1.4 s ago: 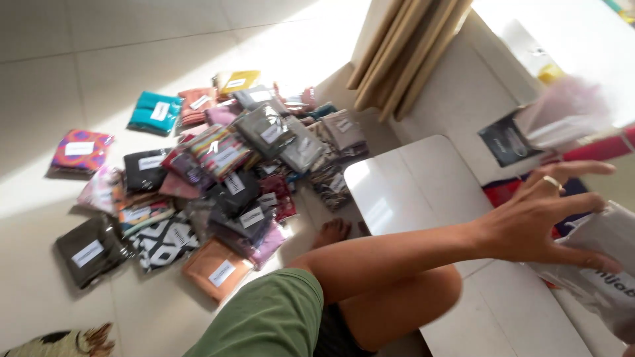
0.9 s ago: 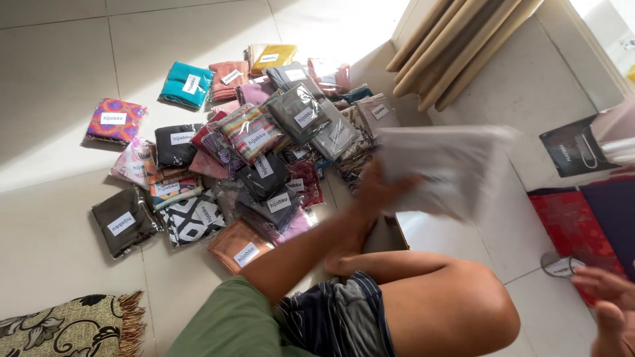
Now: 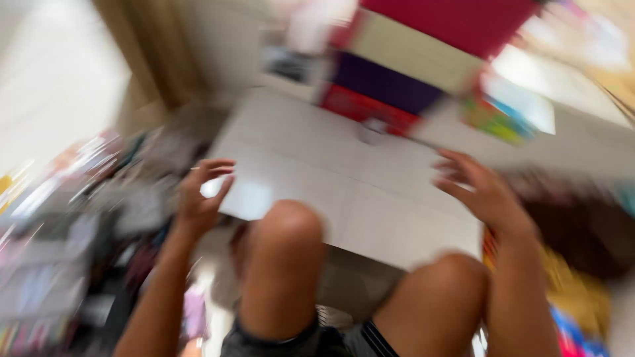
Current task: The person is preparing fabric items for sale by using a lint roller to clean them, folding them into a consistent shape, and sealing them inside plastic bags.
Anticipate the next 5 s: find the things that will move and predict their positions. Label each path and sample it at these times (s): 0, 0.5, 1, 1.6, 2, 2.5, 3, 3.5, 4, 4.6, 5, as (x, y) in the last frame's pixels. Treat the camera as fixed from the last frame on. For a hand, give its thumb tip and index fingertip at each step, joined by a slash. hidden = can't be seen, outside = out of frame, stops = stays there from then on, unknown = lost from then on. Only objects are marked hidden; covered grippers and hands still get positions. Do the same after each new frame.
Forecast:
mustard yellow cloth: (568, 293) (568, 293) (553, 347) outside (483, 239) (414, 233) (412, 236) (419, 235) (435, 216) (429, 222) (419, 228)
left hand: (231, 178)/(228, 161) (375, 215)/(382, 196) (382, 234)/(388, 219) (419, 225)/(442, 205) (485, 237)/(496, 202) (402, 185)/(413, 195) (451, 205)/(475, 195) (434, 194)/(478, 176) (421, 154)/(433, 155) (436, 163)/(444, 161) (443, 182)/(443, 173)
right hand: (442, 184)/(441, 157) (540, 296)/(552, 292) (514, 315)/(534, 318) outside (618, 236)/(610, 246) (542, 213)/(535, 211) (497, 229)/(501, 225) (475, 210)/(477, 196) (536, 209)/(558, 194) (557, 204)/(567, 183) (528, 202)/(533, 199)

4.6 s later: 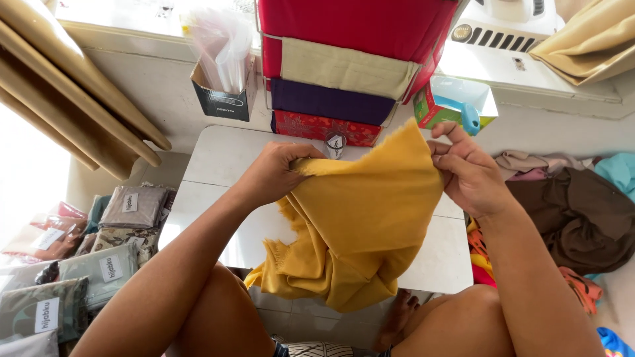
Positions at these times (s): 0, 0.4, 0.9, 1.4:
mustard yellow cloth: (352, 218) (342, 229) (356, 215) (372, 199)
left hand: (315, 170)/(322, 165) (328, 185)/(328, 176) (316, 200)/(305, 193) (283, 139)/(286, 135)
right hand: (438, 155)/(436, 133) (409, 166)/(413, 161) (580, 107)/(593, 101) (614, 134)/(615, 122)

